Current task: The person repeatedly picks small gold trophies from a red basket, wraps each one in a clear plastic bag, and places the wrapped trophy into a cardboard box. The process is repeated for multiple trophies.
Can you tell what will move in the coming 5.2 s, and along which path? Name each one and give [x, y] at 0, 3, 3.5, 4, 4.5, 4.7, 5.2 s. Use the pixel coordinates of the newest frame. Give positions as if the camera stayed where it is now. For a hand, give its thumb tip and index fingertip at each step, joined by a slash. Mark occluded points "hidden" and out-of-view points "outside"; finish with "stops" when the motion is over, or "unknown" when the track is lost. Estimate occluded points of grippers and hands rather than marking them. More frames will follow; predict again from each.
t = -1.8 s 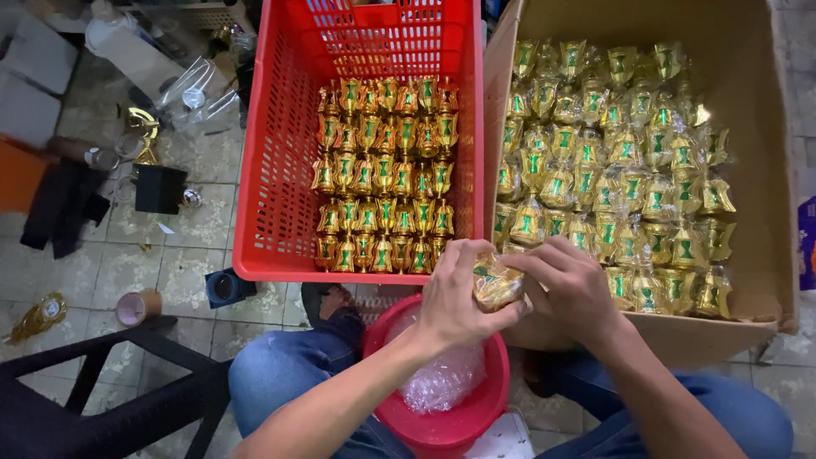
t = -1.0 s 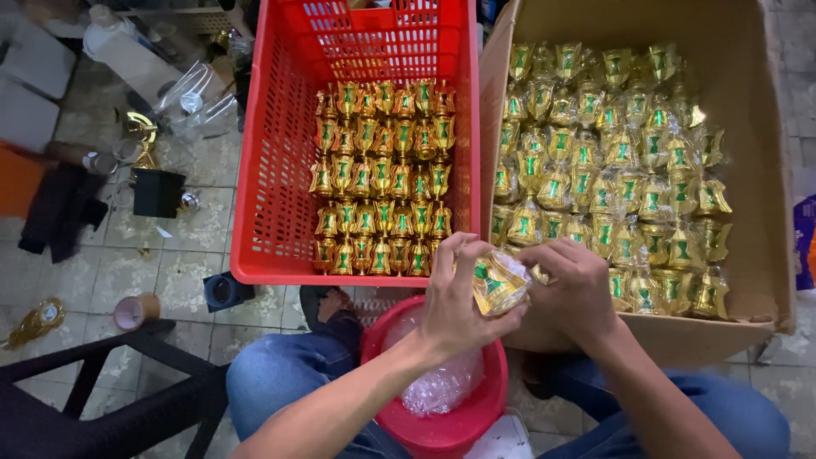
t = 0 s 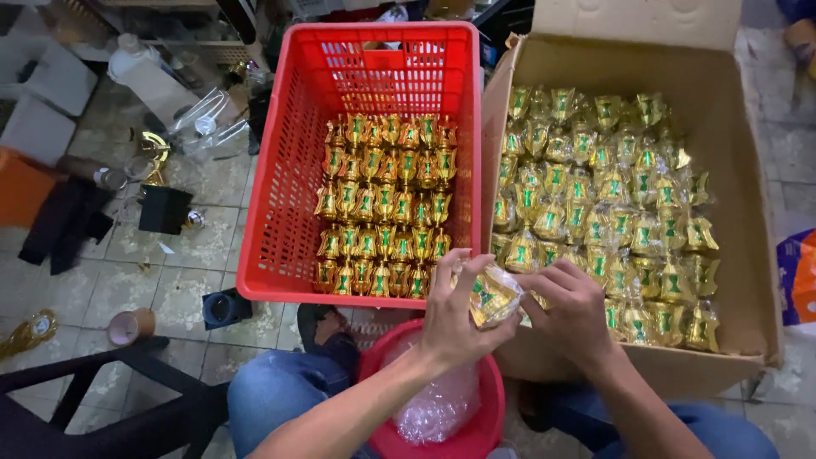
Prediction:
gold trophy wrapped in clear plastic: [492, 297] [578, 167] hidden hidden hidden hidden hidden
clear plastic bag: hidden hidden hidden hidden [450, 374] [449, 371] [472, 352]
left hand: [517, 318]/[492, 259] [593, 187]/[575, 176] [459, 218]/[451, 210] unknown
right hand: [520, 287]/[513, 285] [600, 184]/[575, 195] [553, 239]/[553, 238] [451, 376]/[455, 344] [444, 383]/[460, 333] [451, 379]/[456, 350] [483, 354]/[491, 358]

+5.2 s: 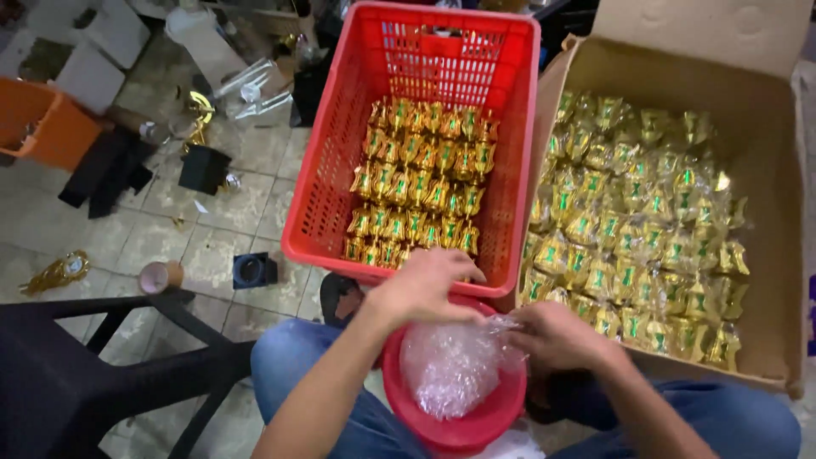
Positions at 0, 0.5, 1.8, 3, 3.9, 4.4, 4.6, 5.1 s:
clear plastic bag: [497, 339] [523, 234] [533, 217] [503, 192] [522, 204] [498, 219] [502, 220] [513, 228]
left hand: [486, 320]/[484, 280] [474, 227]/[471, 227] [504, 205]/[490, 181] [422, 161]/[431, 167] [452, 177]/[456, 185] [424, 198]/[436, 205] [425, 202]/[438, 212] [431, 186]/[445, 199]
right hand: [508, 342]/[515, 347] [591, 225]/[577, 245] [583, 201]/[586, 224] [584, 224]/[572, 228] [612, 197]/[581, 216] [557, 249]/[550, 232] [577, 233]/[571, 238] [578, 235]/[581, 256]

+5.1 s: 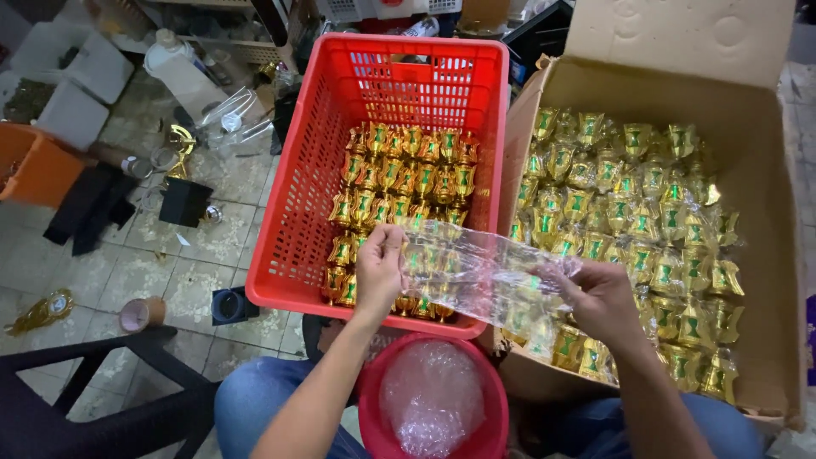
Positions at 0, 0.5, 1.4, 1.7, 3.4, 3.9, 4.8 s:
clear plastic bag: [478, 272] [477, 254] [500, 340] [498, 328] hidden hidden [472, 331]
small gold trophy with green emblem: hidden hidden [435, 224] [435, 224] [435, 224] [429, 229] [447, 187]
left hand: [392, 230]/[407, 242] [388, 235]/[404, 245] [528, 376]/[497, 286] [511, 352]/[487, 282] unknown
right hand: [546, 278]/[551, 300] [541, 268]/[530, 276] [502, 342]/[514, 363] [496, 338]/[503, 360] [387, 237]/[397, 224] [401, 226]/[419, 215] [435, 188]/[442, 152]

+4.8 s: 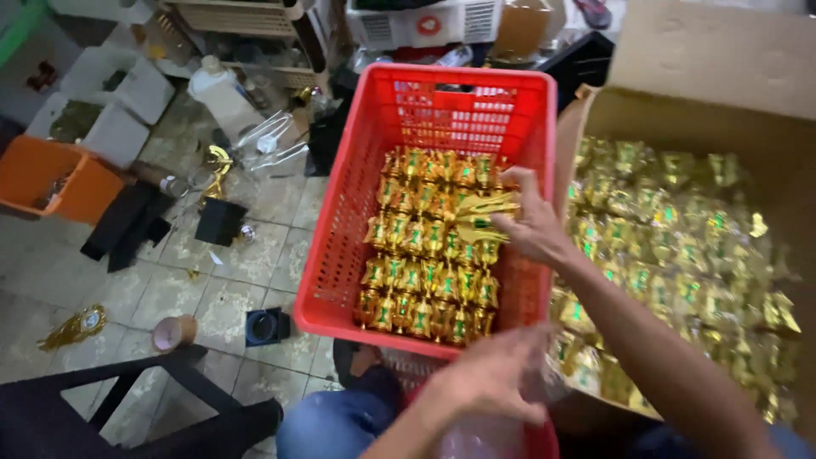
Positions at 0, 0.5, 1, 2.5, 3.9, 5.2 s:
clear plastic bag: [546, 377] [574, 377] [616, 349] [590, 342] [599, 411] [593, 372]
small gold trophy with green emblem: [487, 215] [559, 297] [671, 327] [642, 413] [605, 347] [599, 333]
left hand: [544, 420]/[563, 329] [574, 415]/[571, 370] [623, 380]/[622, 295] [583, 364]/[575, 292] [630, 395]/[611, 333] [583, 327]/[598, 322]
right hand: [494, 223]/[499, 186] [595, 337]/[591, 273] [752, 348]/[771, 276] [664, 420]/[616, 336] [639, 368]/[635, 311] [622, 351]/[616, 301]

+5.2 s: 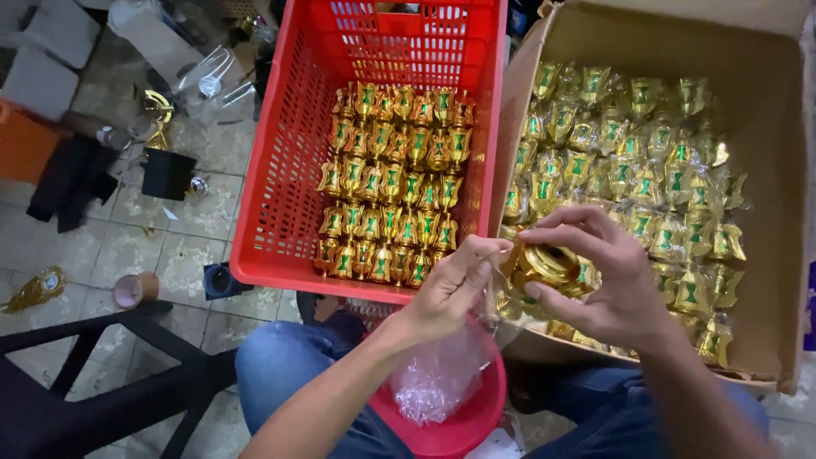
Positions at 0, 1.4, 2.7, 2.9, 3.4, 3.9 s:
clear plastic bag: [500, 310] [496, 320] [516, 326] [516, 322] [510, 308] [504, 301]
small gold trophy with green emblem: [541, 272] [497, 283] [512, 288] [510, 303] [511, 289] [503, 301]
left hand: [492, 267]/[510, 261] [493, 282]/[502, 251] [482, 265]/[486, 265] [479, 273]/[482, 277] [472, 272]/[483, 273] [472, 279]/[478, 244]
right hand: [530, 288]/[527, 239] [525, 289]/[527, 276] [558, 276]/[558, 279] [565, 290]/[561, 294] [558, 295]/[548, 281] [561, 303]/[546, 304]

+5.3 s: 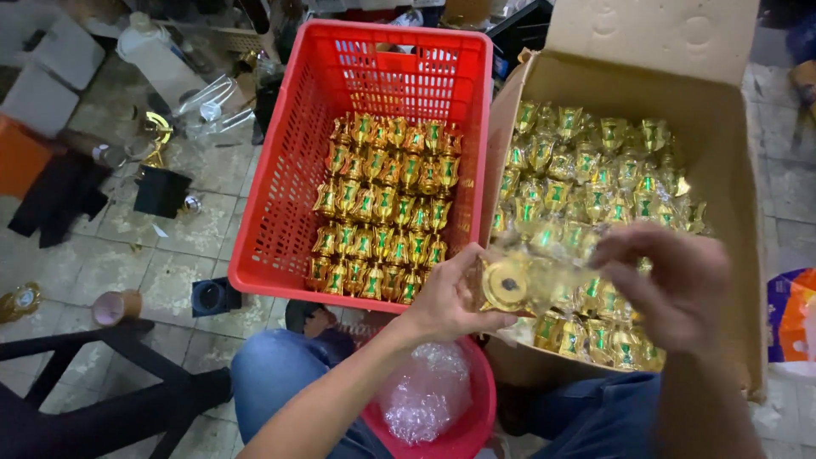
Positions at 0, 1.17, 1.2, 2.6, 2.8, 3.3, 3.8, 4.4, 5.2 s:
clear plastic bag: [546, 272] [504, 232] [504, 231] [520, 243] [511, 264] [468, 271] [470, 271] [469, 280] [525, 270]
small gold trophy with green emblem: [519, 282] [494, 268] [492, 270] [507, 281] [507, 295] [488, 301] [487, 301] [485, 301] [504, 288]
left hand: [511, 322]/[497, 273] [508, 304]/[483, 252] [504, 304]/[485, 251] [487, 299]/[493, 235] [478, 307]/[490, 238] [453, 259]/[442, 257] [455, 249]/[440, 272] [463, 270]/[452, 283] [489, 308]/[488, 241]
right hand: [607, 264]/[603, 253] [481, 295]/[498, 257] [485, 293]/[502, 257] [504, 303]/[512, 263] [496, 322]/[501, 271] [484, 319]/[473, 285] [489, 319]/[471, 287] [493, 326]/[469, 281] [497, 320]/[510, 263]

